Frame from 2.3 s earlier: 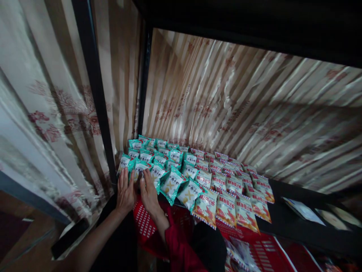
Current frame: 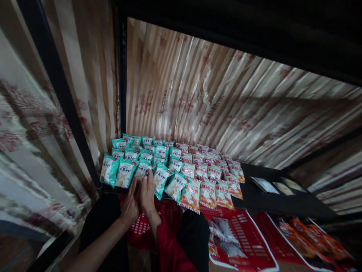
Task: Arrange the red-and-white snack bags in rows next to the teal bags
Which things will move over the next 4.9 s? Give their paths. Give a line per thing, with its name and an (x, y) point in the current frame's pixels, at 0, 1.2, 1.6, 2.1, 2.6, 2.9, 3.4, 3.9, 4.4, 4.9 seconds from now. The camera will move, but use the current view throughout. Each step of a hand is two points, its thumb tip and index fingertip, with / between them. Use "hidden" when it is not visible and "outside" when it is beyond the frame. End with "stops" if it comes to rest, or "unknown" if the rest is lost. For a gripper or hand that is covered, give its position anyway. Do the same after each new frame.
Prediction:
left hand: (141, 195)/(139, 182) (146, 185)/(151, 174) (148, 184)/(153, 175) (148, 184)/(153, 175) (159, 195)/(164, 184) (158, 198)/(164, 186) (153, 205)/(161, 192) (153, 200)/(161, 189) (155, 195)/(161, 186) (155, 195)/(162, 186)
right hand: (146, 177)/(148, 171) (166, 150)/(159, 154) (158, 144)/(154, 150) (165, 144)/(160, 152) (174, 158)/(170, 158) (169, 169)/(167, 164) (164, 169)/(162, 166) (161, 164)/(158, 162) (171, 168)/(171, 160) (184, 189)/(192, 180)

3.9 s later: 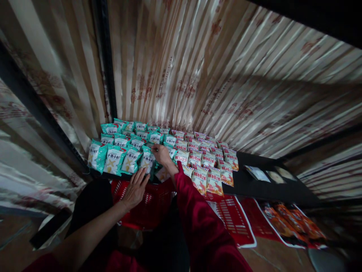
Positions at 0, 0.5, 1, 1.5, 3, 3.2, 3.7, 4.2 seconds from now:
teal snack bag: (162, 175) (162, 175) (162, 175) (167, 170) (166, 166) (166, 165) (165, 164) (166, 161)
left hand: (142, 185)/(151, 176) (145, 181)/(152, 172) (146, 181)/(152, 172) (147, 182)/(152, 172) (149, 188)/(155, 179) (148, 188)/(154, 179) (144, 185)/(152, 177) (148, 169)/(150, 158)
right hand: (153, 151)/(150, 149) (162, 155)/(163, 146) (175, 176)/(184, 168) (176, 169)/(178, 162) (171, 166)/(180, 156) (168, 167)/(176, 156) (167, 170)/(171, 158) (152, 165)/(163, 155)

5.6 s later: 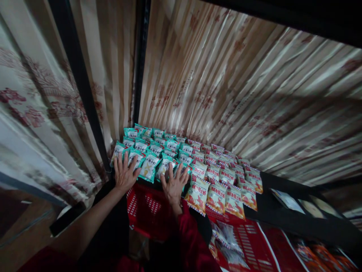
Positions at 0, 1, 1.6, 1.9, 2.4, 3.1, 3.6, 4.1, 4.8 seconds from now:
left hand: (139, 169)/(138, 157) (141, 165)/(141, 153) (142, 167)/(141, 156) (153, 176)/(157, 165) (156, 175)/(162, 166) (158, 177)/(162, 167) (159, 177)/(163, 167) (170, 178)/(174, 167) (168, 178)/(172, 167)
right hand: (162, 175)/(170, 165) (162, 173)/(169, 163) (165, 178)/(171, 167) (166, 174)/(173, 164) (165, 173)/(172, 162) (166, 171)/(173, 161) (168, 173)/(174, 163) (175, 173)/(179, 163) (174, 174)/(178, 164)

